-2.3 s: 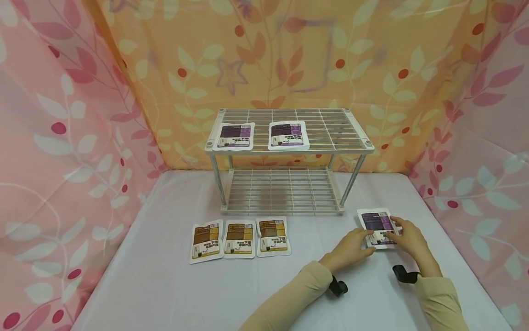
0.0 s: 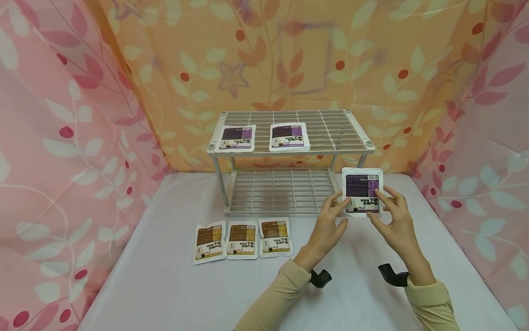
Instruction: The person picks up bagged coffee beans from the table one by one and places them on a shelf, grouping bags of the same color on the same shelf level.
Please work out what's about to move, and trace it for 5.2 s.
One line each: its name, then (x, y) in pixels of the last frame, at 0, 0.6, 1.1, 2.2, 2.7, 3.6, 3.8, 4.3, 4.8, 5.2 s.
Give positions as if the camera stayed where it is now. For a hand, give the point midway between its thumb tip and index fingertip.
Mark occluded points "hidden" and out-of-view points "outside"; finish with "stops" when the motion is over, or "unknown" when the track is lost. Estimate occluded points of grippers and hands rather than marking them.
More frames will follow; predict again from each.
purple and white coffee bag: (363, 192) (357, 181) (353, 170) (348, 149) (345, 144) (342, 138) stops
left hand: (349, 209) (343, 197) (339, 191) (337, 167) (337, 156) (335, 149) (335, 149) (337, 149) (338, 154) (337, 162)
right hand: (373, 204) (367, 198) (362, 191) (358, 163) (357, 153) (354, 144) (354, 144) (354, 143) (352, 149) (351, 156)

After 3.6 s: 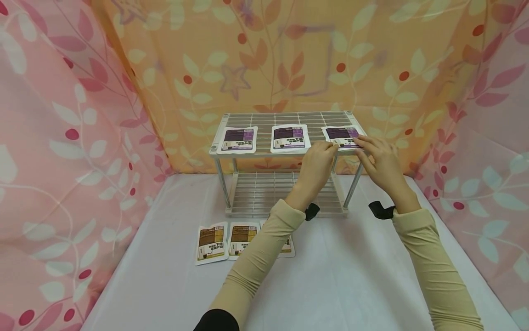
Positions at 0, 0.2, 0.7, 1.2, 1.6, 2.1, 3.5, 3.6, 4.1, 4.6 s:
left hand: (336, 150) (336, 151) (337, 150) (339, 155) (338, 163) (332, 174) (302, 202) (300, 203) (289, 211) (279, 219)
right hand: (355, 145) (355, 145) (355, 145) (353, 150) (352, 157) (348, 167) (315, 198) (313, 200) (303, 208) (295, 219)

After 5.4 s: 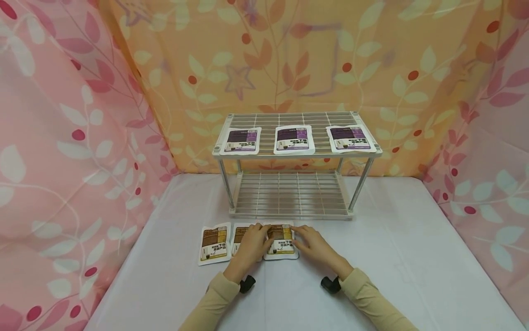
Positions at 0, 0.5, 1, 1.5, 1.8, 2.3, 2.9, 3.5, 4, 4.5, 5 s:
brown and yellow coffee bag: (280, 240) (281, 239) (284, 235) (290, 227) (294, 224) (299, 219) (308, 213) (316, 207) (320, 203) (324, 201) (326, 199)
left hand: (271, 234) (273, 236) (276, 233) (282, 230) (286, 229) (291, 224) (298, 219) (309, 215) (313, 212) (318, 210) (320, 208)
right hand: (291, 236) (290, 239) (293, 236) (299, 230) (302, 228) (309, 225) (317, 221) (327, 215) (329, 210) (331, 208) (333, 206)

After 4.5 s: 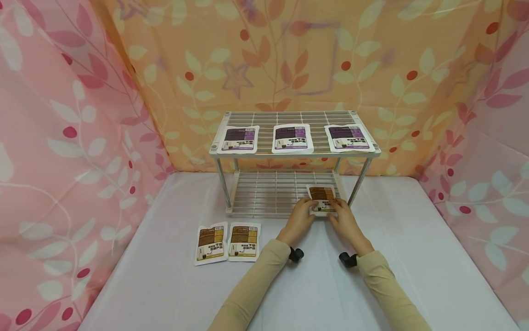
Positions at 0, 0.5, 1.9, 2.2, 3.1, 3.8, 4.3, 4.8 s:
left hand: (315, 210) (318, 208) (310, 211) (307, 213) (288, 220) (275, 225) (263, 234) (254, 237)
right hand: (329, 208) (330, 205) (322, 207) (317, 209) (294, 217) (280, 224) (271, 232) (261, 238)

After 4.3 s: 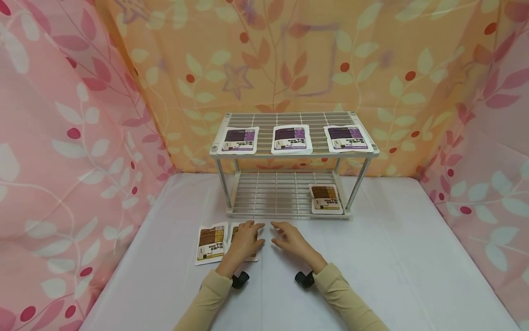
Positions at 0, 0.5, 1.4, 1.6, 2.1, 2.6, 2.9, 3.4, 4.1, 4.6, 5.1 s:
brown and yellow coffee bag: (243, 242) (243, 242) (246, 241) (249, 240) (256, 237) (262, 233) (266, 229) (274, 226) (282, 220) (285, 214) (286, 209)
left hand: (263, 234) (254, 237) (254, 239) (255, 238) (255, 237) (259, 235) (264, 234) (272, 237) (277, 231) (280, 227) (281, 219)
right hand: (271, 232) (261, 238) (257, 244) (257, 244) (263, 242) (269, 240) (274, 238) (281, 237) (289, 232) (292, 228) (294, 221)

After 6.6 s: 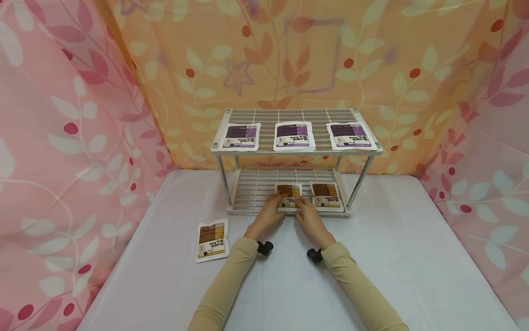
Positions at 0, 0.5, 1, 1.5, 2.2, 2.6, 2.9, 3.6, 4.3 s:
left hand: (285, 204) (286, 203) (284, 207) (276, 212) (263, 221) (250, 223) (241, 226) (223, 229) (205, 237)
right hand: (295, 207) (294, 206) (292, 208) (280, 211) (266, 216) (259, 222) (252, 227) (239, 233) (227, 241)

